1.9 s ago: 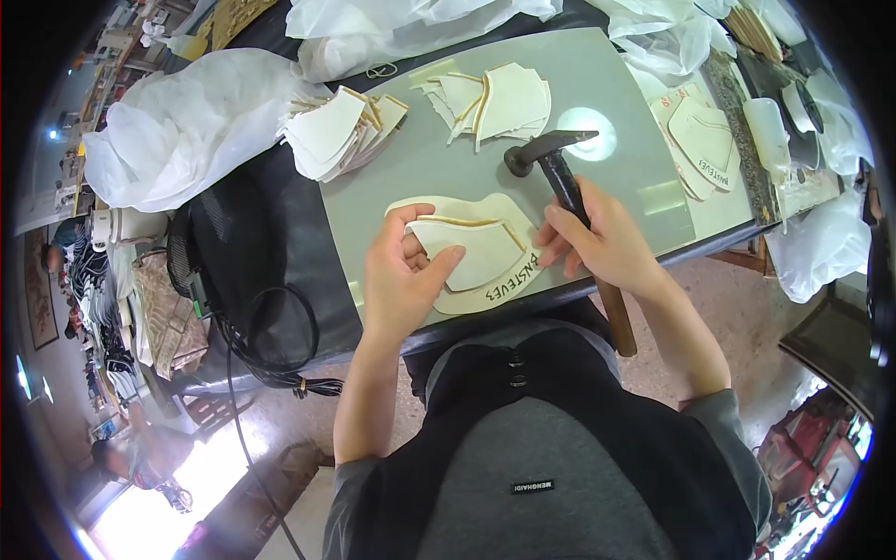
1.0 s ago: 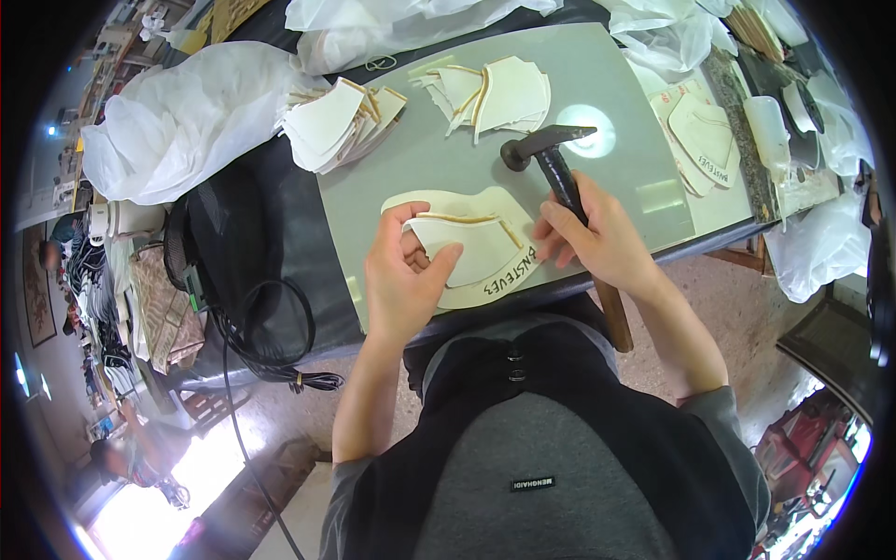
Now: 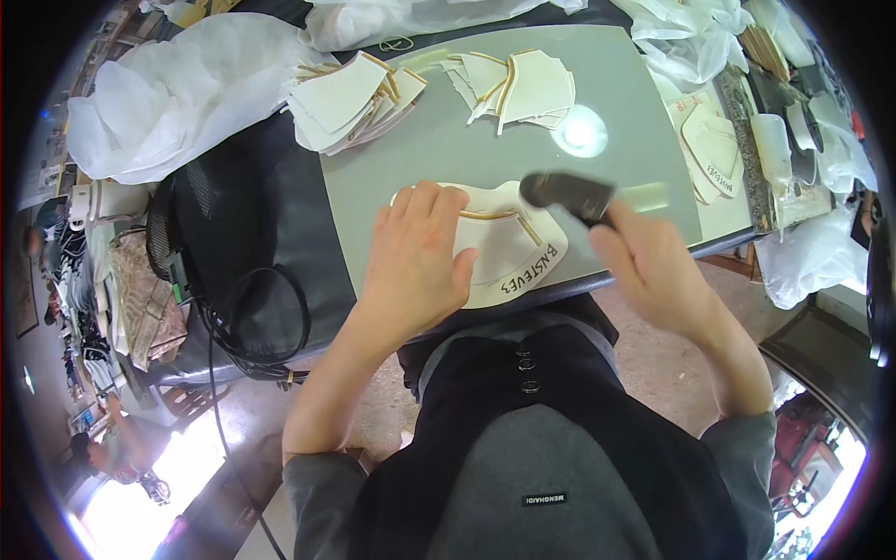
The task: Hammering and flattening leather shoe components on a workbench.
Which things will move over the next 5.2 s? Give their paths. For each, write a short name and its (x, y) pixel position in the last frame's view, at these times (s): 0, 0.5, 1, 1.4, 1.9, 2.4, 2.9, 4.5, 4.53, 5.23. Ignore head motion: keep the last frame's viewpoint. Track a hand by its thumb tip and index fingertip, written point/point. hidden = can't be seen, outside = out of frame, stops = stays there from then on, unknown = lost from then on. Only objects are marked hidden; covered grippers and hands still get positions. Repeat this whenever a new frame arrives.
cobbler's hammer with black-taped wooden handle: (591, 209) (576, 234) (570, 223) (570, 227) (545, 249) (547, 237) (524, 242) (495, 216) (500, 208) (491, 209)
white leather shoe piece with tan edge: (489, 244) (503, 251) (507, 254) (496, 254) (491, 256) (488, 253) stops
left hand: (465, 251)/(463, 202) (485, 229)/(496, 222) (483, 243)/(502, 229) (469, 243)/(489, 226) (460, 246)/(482, 223) (452, 246)/(472, 219) (450, 243)/(460, 218) (454, 269)/(442, 231) (454, 269)/(441, 231) (450, 263)/(429, 227)
right hand: (580, 234)/(604, 236) (572, 260)/(607, 260) (565, 246)/(600, 243) (568, 251)/(602, 248) (549, 267)/(586, 257) (534, 266)/(572, 257) (527, 263)/(566, 256) (499, 236)/(538, 224) (497, 233)/(537, 222) (502, 228)/(535, 213)

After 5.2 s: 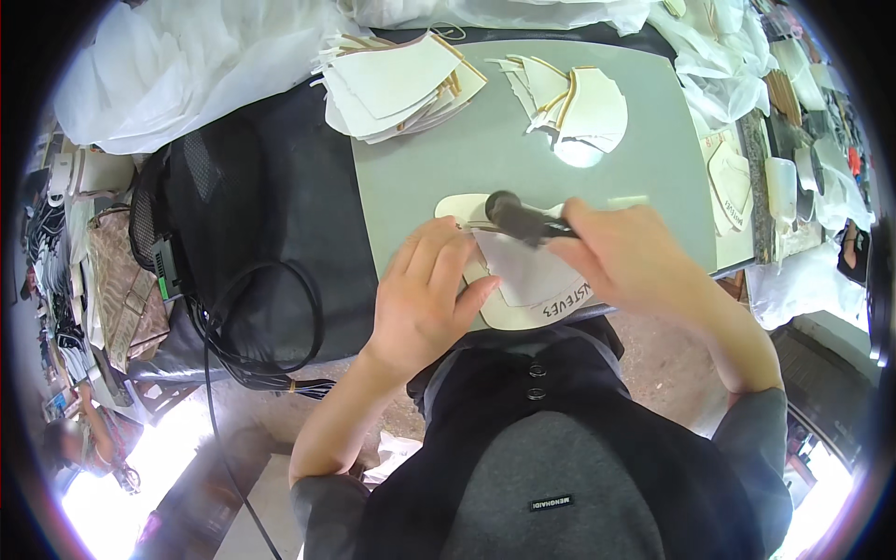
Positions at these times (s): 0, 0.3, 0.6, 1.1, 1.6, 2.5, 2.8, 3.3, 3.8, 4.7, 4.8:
cobbler's hammer with black-taped wooden handle: (540, 225) (583, 254) (593, 258) (553, 223) (559, 220) (630, 223) (603, 220) (600, 219) (597, 220) (584, 230) (583, 228)
white leather shoe piece with tan edge: (522, 263) (523, 263) (522, 265) (510, 268) (506, 262) (511, 264) (512, 260) (509, 267) (506, 267) (511, 282) (506, 276)
left hand: (484, 276)/(472, 238) (485, 265)/(486, 216) (475, 260)/(488, 209) (477, 223)/(480, 216) (464, 215)/(468, 198) (424, 235)/(426, 216) (484, 299)/(489, 260) (453, 237)/(455, 215) (466, 223)/(456, 220) (491, 271)/(481, 257) (508, 282)/(494, 256)
right hand: (553, 247)/(582, 234) (594, 276)/(619, 266) (598, 282)/(621, 269) (538, 243)/(550, 247) (541, 237)/(550, 245) (608, 233)/(605, 235) (585, 232)/(584, 241) (581, 235)/(581, 240) (586, 236)/(574, 230) (572, 248)/(562, 228) (571, 246)/(561, 227)

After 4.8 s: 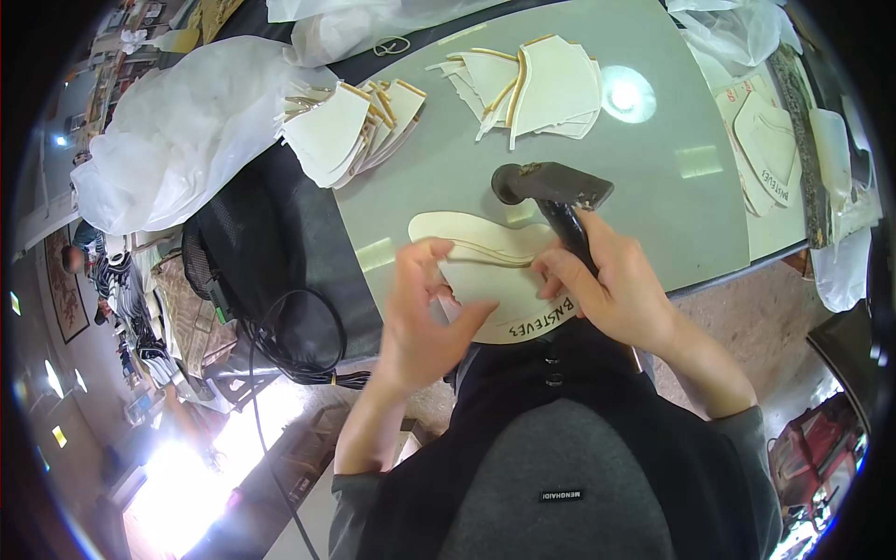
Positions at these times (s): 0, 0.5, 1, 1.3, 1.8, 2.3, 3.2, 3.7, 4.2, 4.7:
cobbler's hammer with black-taped wooden handle: (570, 231) (580, 222) (628, 227) (653, 222) (646, 224) (600, 218) (601, 225) (568, 237) (617, 269) (593, 266)
white leather shoe piece with tan edge: (491, 287) (324, 137) stops
white leather shoe piece with tan edge: (557, 83) (557, 83) (564, 78) (545, 59) (529, 203) (503, 279) (500, 281) (497, 275) (513, 274) (518, 274)
left hand: (484, 297)/(466, 274) (283, 155)/(212, 150) (553, 76)/(531, 46) (540, 63)/(517, 31) (496, 219)/(486, 186) (475, 273)/(505, 243) (481, 273)/(505, 247) (482, 281)/(473, 229) (483, 277)/(473, 239) (494, 262)/(488, 249)
right hand: (550, 256)/(548, 231) (552, 244)/(567, 246) (595, 240)/(590, 245) (620, 228)/(612, 230) (594, 231)/(614, 218) (576, 242)/(589, 246) (571, 246)/(581, 250) (546, 260)/(561, 260) (606, 299)/(634, 285) (596, 298)/(634, 289)

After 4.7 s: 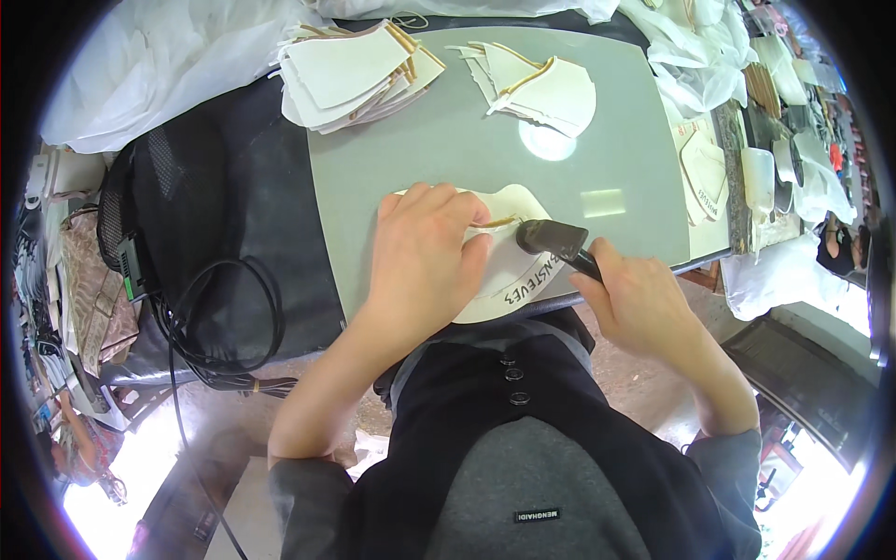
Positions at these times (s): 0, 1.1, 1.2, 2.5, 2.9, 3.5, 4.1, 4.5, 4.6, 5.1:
cobbler's hammer with black-taped wooden handle: (568, 251) (596, 229) (596, 230) (554, 248) (538, 259) (551, 245) (519, 244) (508, 238) stops
white leather shoe piece with tan edge: (497, 255) (507, 258) (508, 257) (487, 263) (484, 265) (478, 261) stops
left hand: (477, 240)/(476, 224) (485, 259)/(501, 243) (487, 261)/(500, 245) (449, 250)/(475, 229) (449, 256)/(472, 228) (443, 257)/(462, 230) (444, 255)/(446, 233) (447, 273)/(444, 240) stops
right hand: (573, 278)/(605, 272) (580, 263)/(608, 255) (581, 259)/(609, 250) (554, 280)/(586, 270) (541, 284)/(574, 272) (534, 280)/(568, 270) (527, 274)/(560, 261) (516, 267)/(550, 256) (514, 263)/(550, 252) (516, 262)/(547, 249)

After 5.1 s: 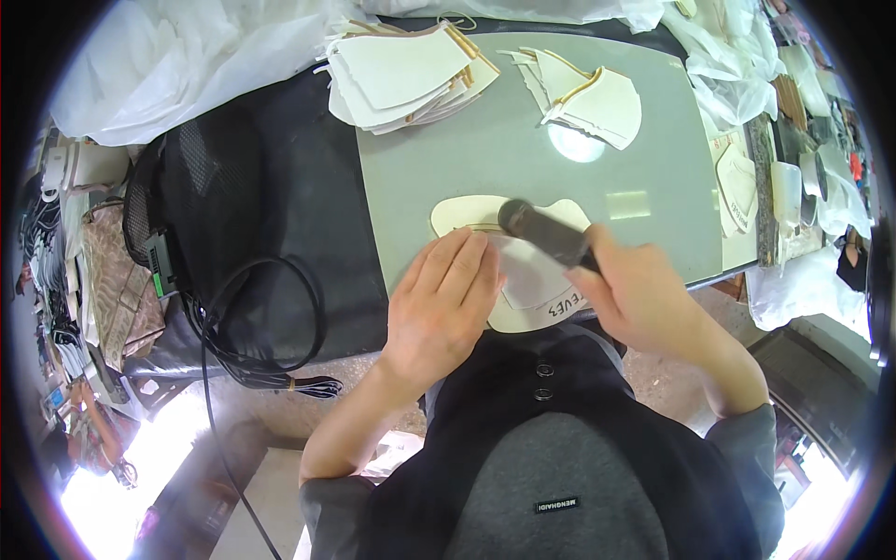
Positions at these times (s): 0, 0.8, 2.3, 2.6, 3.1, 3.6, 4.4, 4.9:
cobbler's hammer with black-taped wooden handle: (560, 242) (581, 236) (562, 248) (546, 239) (540, 239) (533, 226) (643, 274) (603, 270)
cream pattern template marked BNSTEVE3: (518, 263) (519, 256) (521, 252) (519, 253) (520, 252) (518, 257) (522, 259) (540, 263)
left hand: (494, 282)/(490, 250) (512, 290)/(492, 241) (485, 269)/(489, 226) (492, 272)/(484, 228) (492, 269)/(480, 227) (488, 263)/(444, 203) (470, 261)/(449, 185) (473, 265)/(443, 201)
right hand: (568, 272)/(597, 259) (581, 264)/(597, 252) (567, 271)/(596, 263) (563, 261)/(594, 250) (555, 253)/(588, 242) (544, 241)/(576, 218) (608, 297)/(633, 280) (602, 294)/(621, 285)

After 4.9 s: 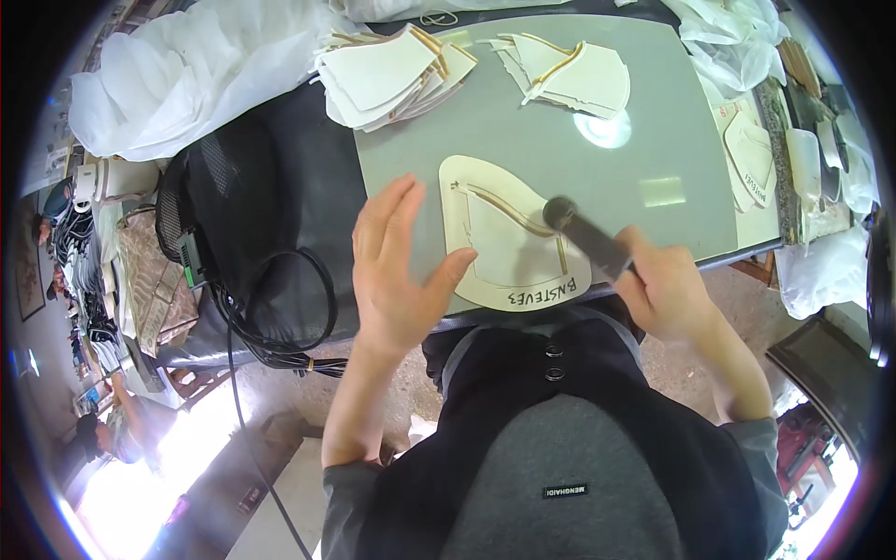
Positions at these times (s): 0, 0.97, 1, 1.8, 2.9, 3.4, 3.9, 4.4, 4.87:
cobbler's hammer with black-taped wooden handle: (599, 246) (650, 204) stops
cream pattern template marked BNSTEVE3: (512, 239) (512, 239) (512, 239) (523, 265) (534, 261) (536, 295) (530, 253) (533, 278) (500, 237)
white leather shoe piece with tan edge: (512, 241) (492, 239) (492, 239) (518, 263) (522, 269) (525, 290) (521, 268) (520, 270) (498, 243)
left hand: (464, 246)/(426, 187) (451, 198)/(450, 193) (451, 194)/(450, 191) (495, 217)/(497, 206) (459, 189)/(468, 176) (470, 224)/(478, 226) (484, 221)/(479, 220) (481, 200)/(477, 200) (463, 206)/(458, 209)
right hand: (600, 272)/(621, 262) (514, 263)/(519, 218) (514, 263)/(519, 218) (517, 224)/(520, 211) (528, 242)/(520, 224) (527, 249)/(521, 233) (522, 229)/(519, 221) (515, 221)/(507, 226) (540, 205)/(534, 177)

